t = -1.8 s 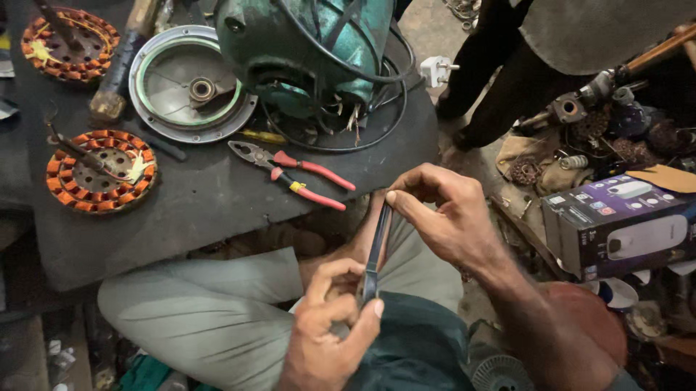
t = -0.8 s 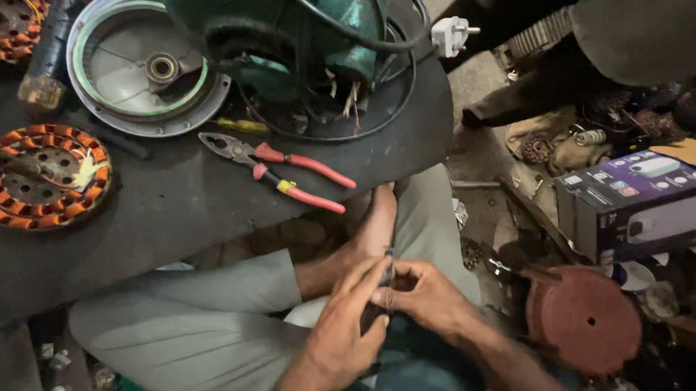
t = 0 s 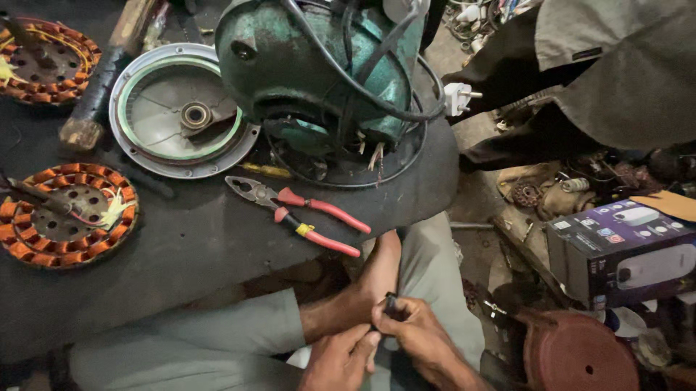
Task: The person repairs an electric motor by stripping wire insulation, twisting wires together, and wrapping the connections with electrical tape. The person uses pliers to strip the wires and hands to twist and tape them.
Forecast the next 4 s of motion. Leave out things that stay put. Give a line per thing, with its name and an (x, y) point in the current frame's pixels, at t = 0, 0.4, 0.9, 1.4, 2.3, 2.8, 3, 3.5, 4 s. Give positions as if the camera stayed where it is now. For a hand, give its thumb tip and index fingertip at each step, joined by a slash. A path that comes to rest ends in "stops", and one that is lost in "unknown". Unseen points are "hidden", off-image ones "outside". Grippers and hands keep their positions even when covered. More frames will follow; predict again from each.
black electrical tape roll: (370, 335) (303, 292) (183, 216) (189, 218) stops
strip of black tape: (389, 305) (347, 297) (373, 288) (418, 274) (386, 283) (433, 246) (439, 248) (414, 251) (426, 242)
motor lead wires: (376, 159) (376, 159) (376, 159) (376, 159) (376, 159) (376, 159) (370, 160) (377, 161) (391, 153)
left hand: (373, 333)/(376, 344) (302, 319)/(306, 301) (231, 212)/(183, 179) (415, 299)/(409, 280) (379, 287)/(369, 276) (400, 189)/(389, 182) (375, 170)/(362, 175) (371, 176)/(363, 165) (428, 186)/(412, 157)
right hand: (373, 313)/(375, 321) (341, 308)/(341, 311) (442, 271)/(364, 265) (452, 274)/(347, 247) (390, 297)/(382, 263) (438, 251)/(431, 252) (446, 250)/(440, 252) (422, 251)/(414, 256) (427, 249)/(420, 251)

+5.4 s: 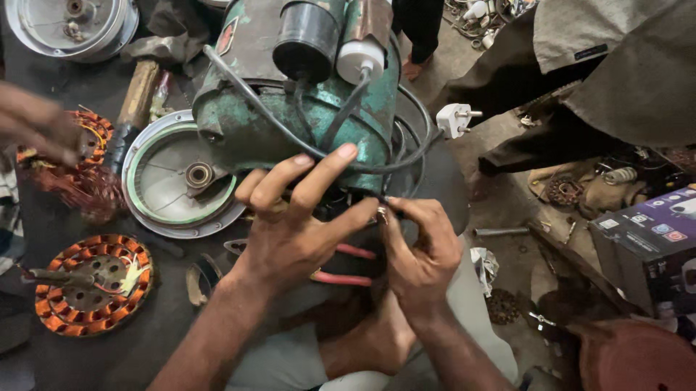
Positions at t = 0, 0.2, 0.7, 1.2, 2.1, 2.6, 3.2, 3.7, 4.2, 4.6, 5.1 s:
strip of black tape: (382, 209) (383, 210) (375, 215) (361, 232) (372, 221) (383, 198) (369, 220) (386, 199) (364, 223) (368, 216) (360, 226)
motor lead wires: (376, 206) (373, 208) (364, 211) (353, 219) (357, 219) (361, 214) (359, 213) (362, 211) (357, 218) stops
left hand: (361, 212)/(374, 210) (355, 213)/(378, 204) (357, 218)/(362, 215) (350, 220)/(359, 216) (344, 216)/(349, 219) (344, 214)/(351, 214) (343, 213)/(351, 213) (347, 212)/(354, 212) (342, 212)/(353, 212) (344, 210)/(350, 210) (338, 208)/(353, 209)
right hand: (387, 213)/(394, 200) (383, 218)/(388, 203) (372, 223)/(374, 215) (372, 228)/(371, 233) (378, 228)/(382, 218) (399, 186)/(399, 194) (390, 239)/(434, 212) (387, 205)/(390, 207) (391, 232)/(391, 233) (370, 223)/(368, 221) (389, 239)/(391, 213)

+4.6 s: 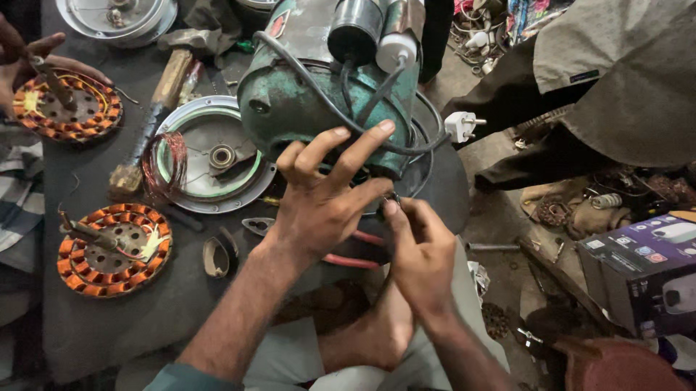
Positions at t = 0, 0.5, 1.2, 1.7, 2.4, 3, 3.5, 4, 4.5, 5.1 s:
right hand: (393, 205)/(389, 206) (410, 221)/(411, 199) (407, 194)/(395, 206) (411, 216)/(426, 207) (402, 218)/(400, 211) (391, 212)/(379, 216) (396, 214)/(383, 217) (407, 213)/(398, 215) (399, 220)/(397, 218) (402, 218)/(394, 219)

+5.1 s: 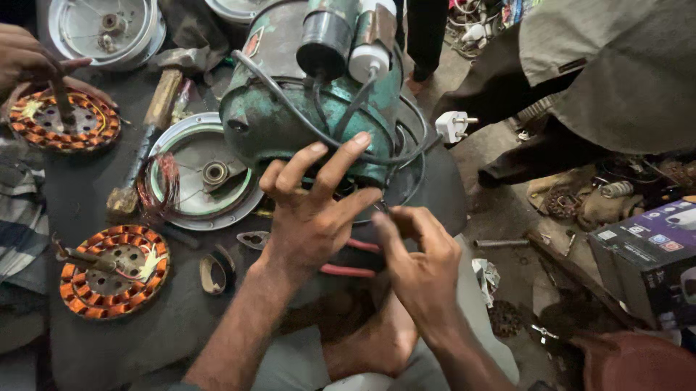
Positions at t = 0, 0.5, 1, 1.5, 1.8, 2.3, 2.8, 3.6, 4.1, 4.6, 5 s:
black electrical tape roll: (216, 269) (216, 269) (258, 286) (305, 305) (305, 302) (357, 316) (351, 332) (361, 314) (380, 326) (398, 338) (410, 369)
strip of black tape: hidden hidden hidden hidden hidden hidden hidden hidden hidden (407, 301) (414, 321)
cardboard tape core: hidden hidden hidden (319, 306) (373, 317) hidden hidden hidden hidden hidden hidden
left hand: (364, 195)/(375, 196) (355, 198)/(371, 198) (252, 275)/(223, 260) (289, 340)/(282, 327) (285, 328)/(292, 302) (338, 354)/(348, 326) (364, 357)/(363, 335) (365, 341)/(361, 318) (356, 205)/(348, 179) (390, 310)/(385, 272) outside/(420, 339)
right hand: (397, 222)/(390, 223) (404, 221)/(396, 220) (429, 255)/(415, 272) (356, 311)/(349, 280) (396, 303)/(391, 292) (424, 330)/(419, 293) (374, 350)/(373, 323) (394, 331)/(381, 295) (389, 267)/(388, 257) (419, 270)/(418, 258) (421, 293)/(412, 249)

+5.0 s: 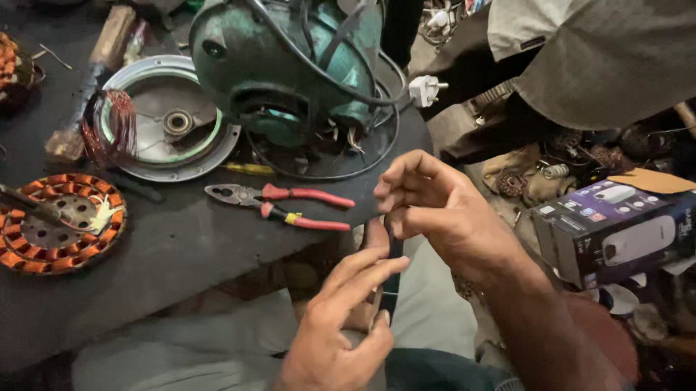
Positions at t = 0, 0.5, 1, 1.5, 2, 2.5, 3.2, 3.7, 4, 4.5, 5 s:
black electrical tape roll: (383, 301) (367, 295) (368, 314) (350, 333) (273, 279) (183, 215) stops
strip of black tape: (393, 245) (380, 250) (382, 281) (367, 315) (404, 258) (404, 252) (404, 242) (382, 254) (399, 225) (378, 204) (382, 147)
motor lead wires: (352, 140) (352, 140) (352, 140) (352, 140) (352, 140) (352, 140) (352, 140) (352, 140) (352, 140) (357, 138) (382, 133)
left hand: (381, 319)/(398, 260) (372, 305)/(378, 241) (389, 304)/(384, 296) (362, 337)/(355, 340) (279, 277)/(281, 261) (271, 234)/(244, 218) (391, 243)/(390, 235) (376, 262)/(374, 250) (389, 209)/(380, 183) (367, 149)/(352, 146) (373, 145)/(398, 121)
right hand: (399, 220)/(393, 180) (379, 282)/(372, 269) (377, 292)/(383, 295) (365, 310)/(369, 317) (423, 247)/(408, 249) (426, 214)/(348, 218) (418, 246)/(360, 236) (388, 271)/(378, 256) (403, 236)/(399, 231) (388, 212)/(386, 206) (388, 154)/(388, 147)

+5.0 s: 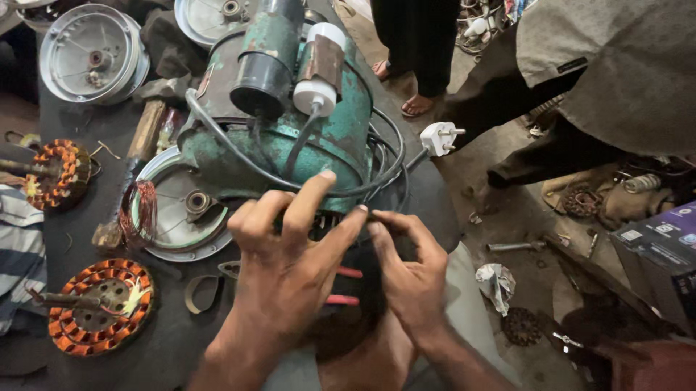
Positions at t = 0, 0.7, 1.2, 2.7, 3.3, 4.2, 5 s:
strip of black tape: (368, 219) (356, 225) (348, 237) (359, 234) stops
motor lead wires: (353, 217) (347, 223) (339, 223) (349, 223) (351, 221) (354, 224) (356, 225)
left hand: (340, 237)/(361, 212) (347, 233)/(348, 230) (339, 240)/(336, 231) (346, 237)/(343, 230) (344, 238)/(344, 223) stops
right hand: (375, 228)/(376, 218) (361, 237)/(363, 228) (350, 244)/(344, 240) (370, 225)/(361, 233) (361, 240)/(364, 224) (358, 248)/(362, 225) (359, 255)/(368, 252)

